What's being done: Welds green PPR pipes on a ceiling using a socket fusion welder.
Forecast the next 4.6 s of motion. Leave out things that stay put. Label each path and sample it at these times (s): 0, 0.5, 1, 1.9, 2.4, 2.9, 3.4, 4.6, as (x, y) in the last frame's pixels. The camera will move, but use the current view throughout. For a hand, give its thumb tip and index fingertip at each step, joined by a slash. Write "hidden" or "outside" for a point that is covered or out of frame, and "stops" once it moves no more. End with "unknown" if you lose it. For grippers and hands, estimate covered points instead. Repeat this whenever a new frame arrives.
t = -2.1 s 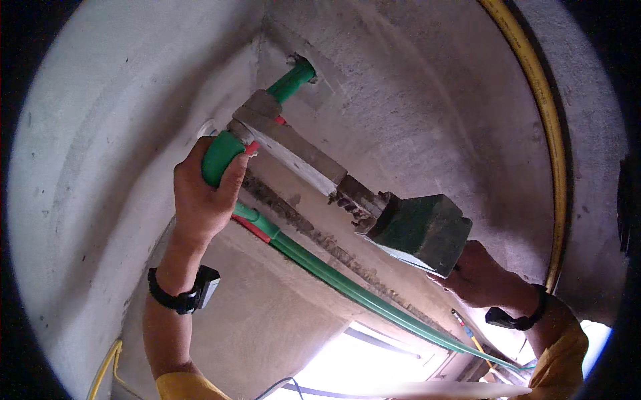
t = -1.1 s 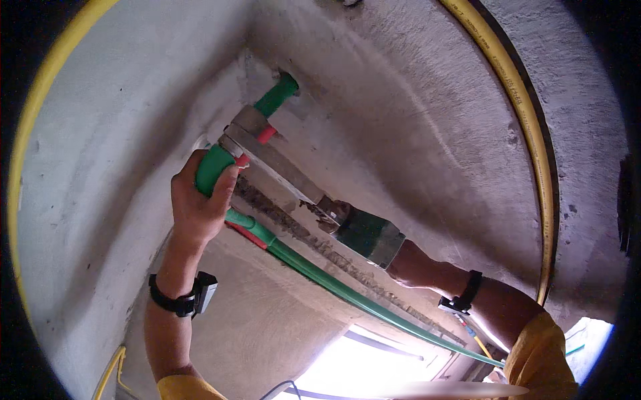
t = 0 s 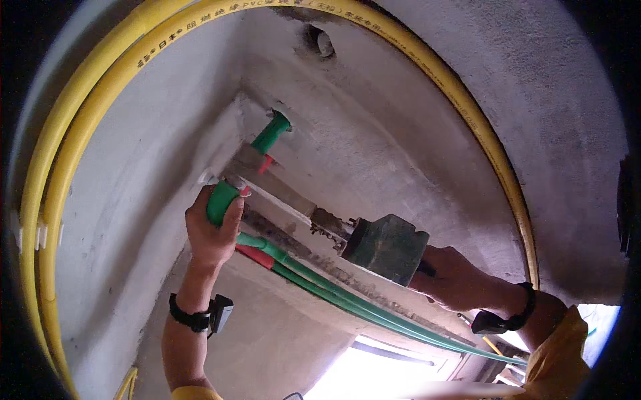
green socket fusion welder: (356, 238) (364, 241) (364, 250) (349, 246) (354, 248) (350, 254) (350, 261) (361, 250)
left hand: (240, 199)/(232, 196) (244, 201)/(234, 196) (242, 201)/(231, 196) (238, 195)/(230, 196) (239, 196)/(230, 194) (236, 202)/(229, 197) (240, 204)/(235, 199) (228, 216)/(219, 214)
right hand: (401, 279)/(404, 271) (434, 297)/(426, 269) (410, 295)/(403, 265) (390, 284)/(384, 253) (395, 287)/(392, 256) (399, 293)/(393, 267) (398, 302)/(392, 274) (393, 294)/(408, 298)

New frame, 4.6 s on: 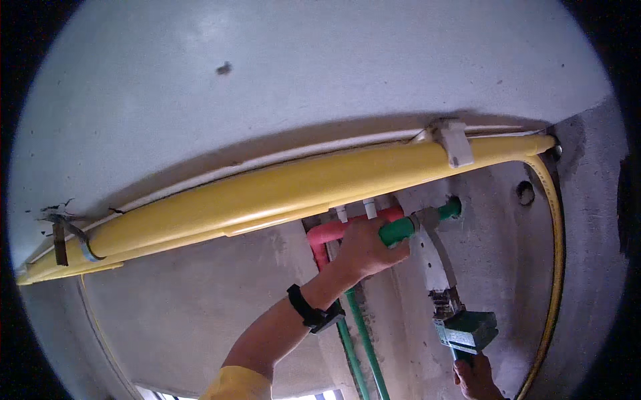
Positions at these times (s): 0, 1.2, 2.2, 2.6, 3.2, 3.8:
green socket fusion welder: (454, 320) (451, 320) (443, 318) (450, 313) (459, 310) (446, 352)
green PPR pipe with elbow fitting: (396, 232) (390, 234) (391, 232) (396, 229) (397, 227) (403, 276)
left hand: (403, 242)/(389, 234) (397, 242)/(389, 235) (404, 238)/(389, 239) (404, 236)/(391, 234) (402, 234)/(392, 232) (413, 285)/(404, 274)
right hand: (458, 359)/(460, 369) (461, 362)/(463, 343) (458, 363)/(460, 343) (456, 348)/(460, 336) (458, 340)/(461, 330) (436, 376)/(447, 364)

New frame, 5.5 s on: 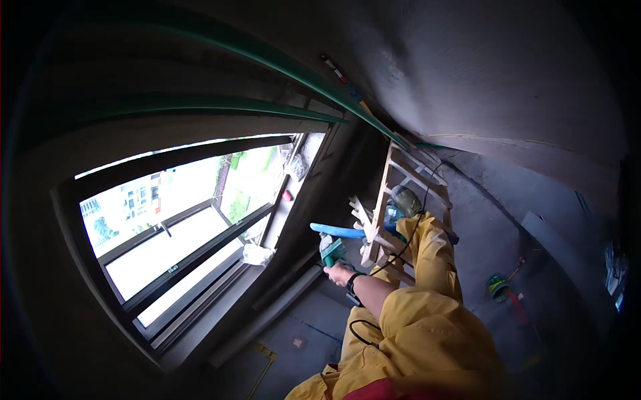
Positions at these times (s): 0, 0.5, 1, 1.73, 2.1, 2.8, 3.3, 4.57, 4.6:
green socket fusion welder: (332, 250) (373, 204) hidden hidden hidden hidden hidden hidden hidden
right hand: (322, 266)/(326, 274) (355, 216)/(357, 220) (341, 201)/(342, 204) outside unknown

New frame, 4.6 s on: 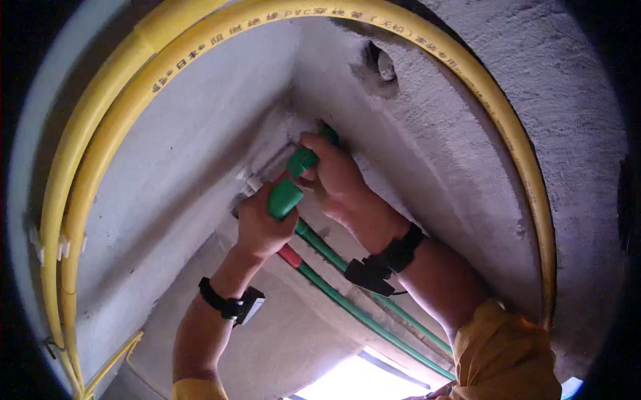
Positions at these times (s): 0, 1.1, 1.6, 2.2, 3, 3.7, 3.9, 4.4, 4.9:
green PPR pipe with elbow fitting: (283, 199) (282, 190) (289, 189) (297, 185) (283, 192) (296, 176) (307, 146) (304, 167) (282, 192)
left hand: (289, 205)/(283, 190) (288, 197)/(280, 190) (297, 196)/(290, 184) (308, 190)/(302, 165) (307, 181)/(305, 178) (294, 191)/(296, 184) (300, 192)/(295, 181) (310, 198)/(299, 170) (292, 200)/(286, 169)
right hand: (299, 139)/(300, 139) (303, 137)/(302, 138) (309, 144)/(307, 140) (312, 148)/(302, 156) (313, 184)/(302, 188) (376, 295)/(383, 286) (401, 324)/(404, 323) (392, 321)/(396, 317) (375, 309)/(379, 305)

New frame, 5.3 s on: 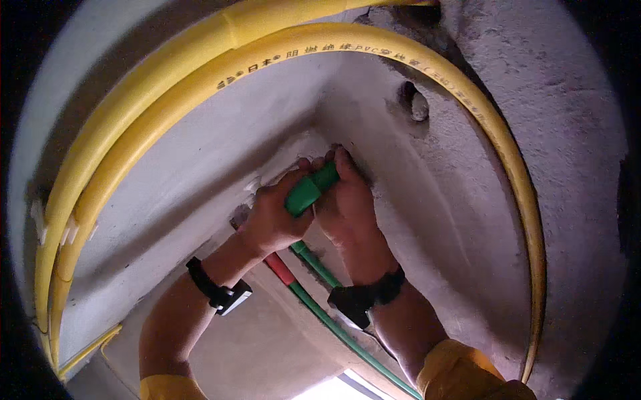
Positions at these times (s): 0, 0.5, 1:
green PPR pipe with elbow fitting: (301, 195) (308, 188) (301, 181)
left hand: (310, 206)/(311, 171) (319, 196)/(317, 164) (312, 191)/(308, 170)
right hand: (341, 149)/(327, 148) (335, 148)/(324, 157) (296, 178)/(306, 162)

